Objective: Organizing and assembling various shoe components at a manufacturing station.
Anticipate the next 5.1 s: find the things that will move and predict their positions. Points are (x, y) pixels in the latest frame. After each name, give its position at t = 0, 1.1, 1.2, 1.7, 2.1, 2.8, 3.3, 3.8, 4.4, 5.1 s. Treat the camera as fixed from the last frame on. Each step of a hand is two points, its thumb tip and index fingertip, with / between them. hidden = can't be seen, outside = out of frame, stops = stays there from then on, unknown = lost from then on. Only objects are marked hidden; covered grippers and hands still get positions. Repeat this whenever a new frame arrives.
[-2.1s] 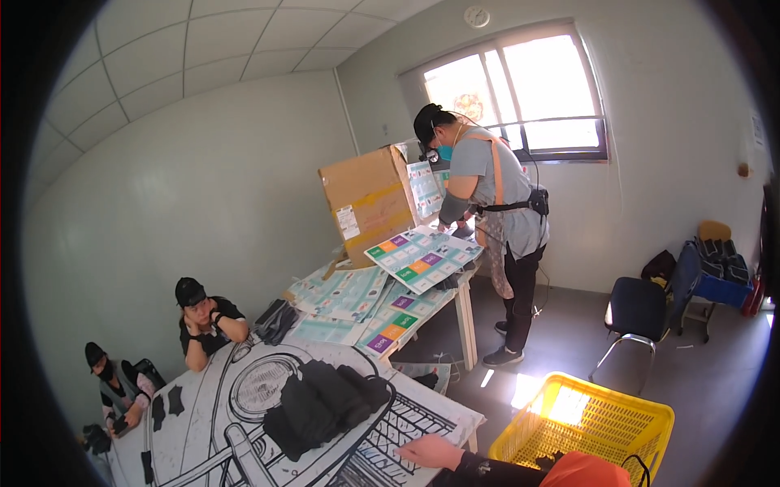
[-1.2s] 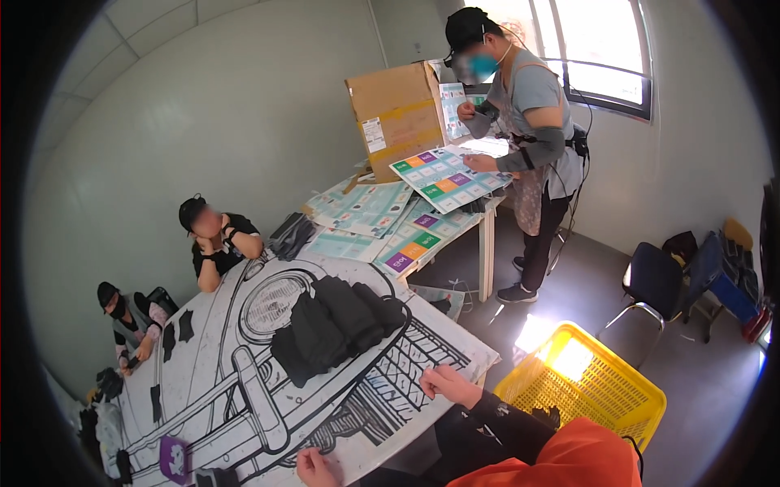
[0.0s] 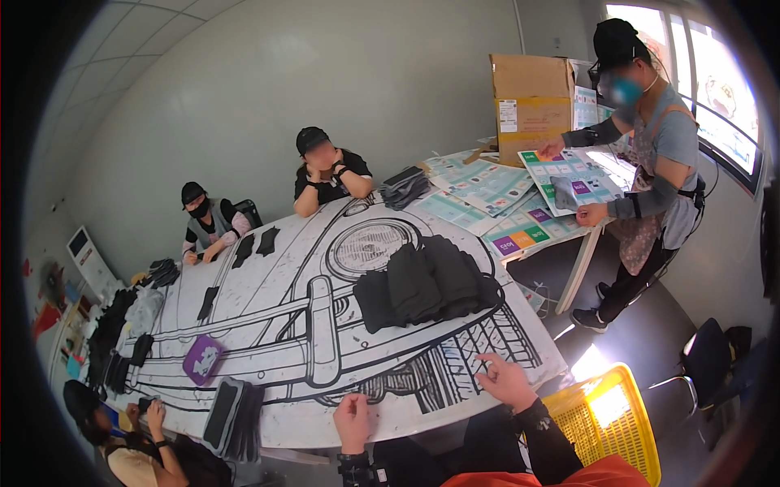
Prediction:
left hand: (362, 398)/(365, 399) (361, 397)/(364, 398) (357, 402)/(357, 400) (399, 367)/(396, 365) (422, 341)/(419, 339) (486, 303)/(483, 301) (493, 292)/(490, 291) (305, 340)/(317, 354) (328, 338)/(344, 353) (325, 340)/(342, 355)
right hand: (479, 377)/(482, 362) (483, 381)/(480, 381) (474, 382)/(474, 380) (470, 372)/(477, 369) (476, 372)/(483, 368) (486, 371)/(492, 368) (464, 366)/(470, 363) (324, 442)/(326, 424) (329, 431)/(333, 411) (337, 442)/(343, 427)

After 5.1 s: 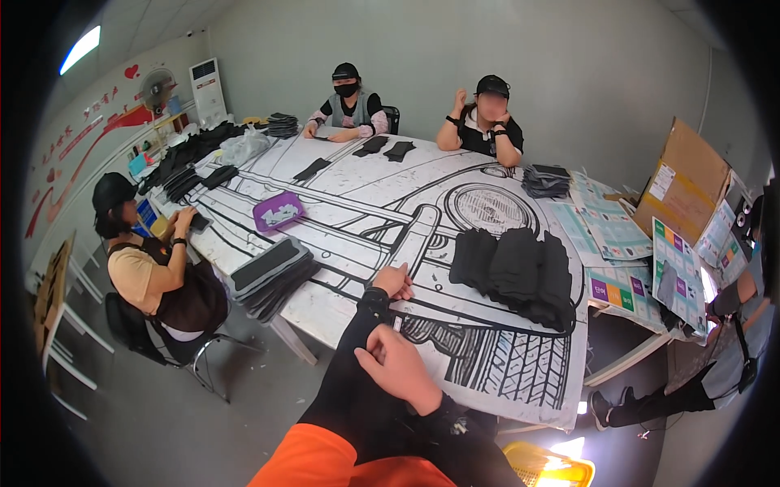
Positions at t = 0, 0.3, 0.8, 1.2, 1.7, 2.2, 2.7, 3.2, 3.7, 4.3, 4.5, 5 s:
left hand: (405, 260)/(409, 282) (407, 261)/(410, 283) (407, 263)/(409, 283) (409, 264)/(410, 282) (425, 299)/(428, 298) (408, 334)/(414, 326) (410, 332)/(416, 330) (413, 331)/(421, 331) (468, 418)/(445, 455) (399, 317)/(403, 335) stops
right hand: (361, 351)/(376, 342) (363, 344)/(377, 328) (358, 355)/(370, 345) (378, 387)/(386, 385) (530, 379)/(528, 381) (535, 381)/(533, 385) (543, 382)/(534, 387) (571, 380)/(560, 385) (568, 378)/(554, 386) (563, 378)/(553, 386) (560, 377)/(551, 386) (554, 383)/(548, 389)

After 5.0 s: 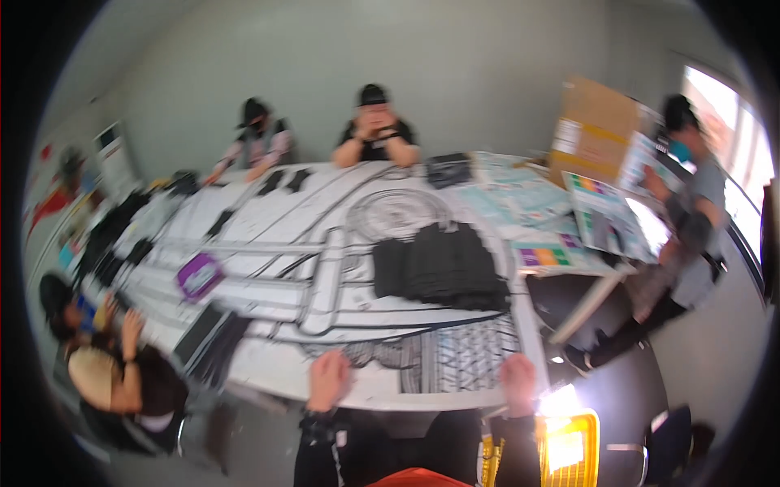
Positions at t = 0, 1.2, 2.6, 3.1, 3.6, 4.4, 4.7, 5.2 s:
left hand: (335, 352)/(343, 366) (317, 350)/(324, 366) stops
right hand: (507, 358)/(503, 365) (492, 357)/(486, 365) stops

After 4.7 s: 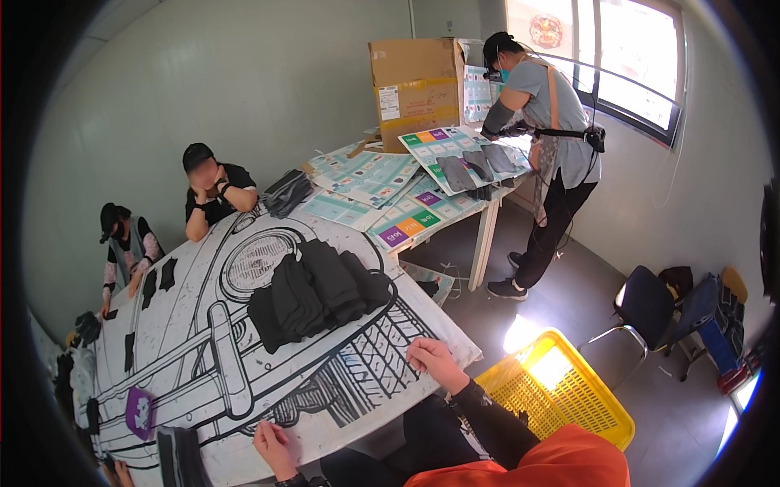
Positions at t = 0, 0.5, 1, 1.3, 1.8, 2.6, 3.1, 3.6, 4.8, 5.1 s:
right hand: (410, 349)/(408, 358) (410, 349)/(410, 357) (420, 344)/(421, 354) stops

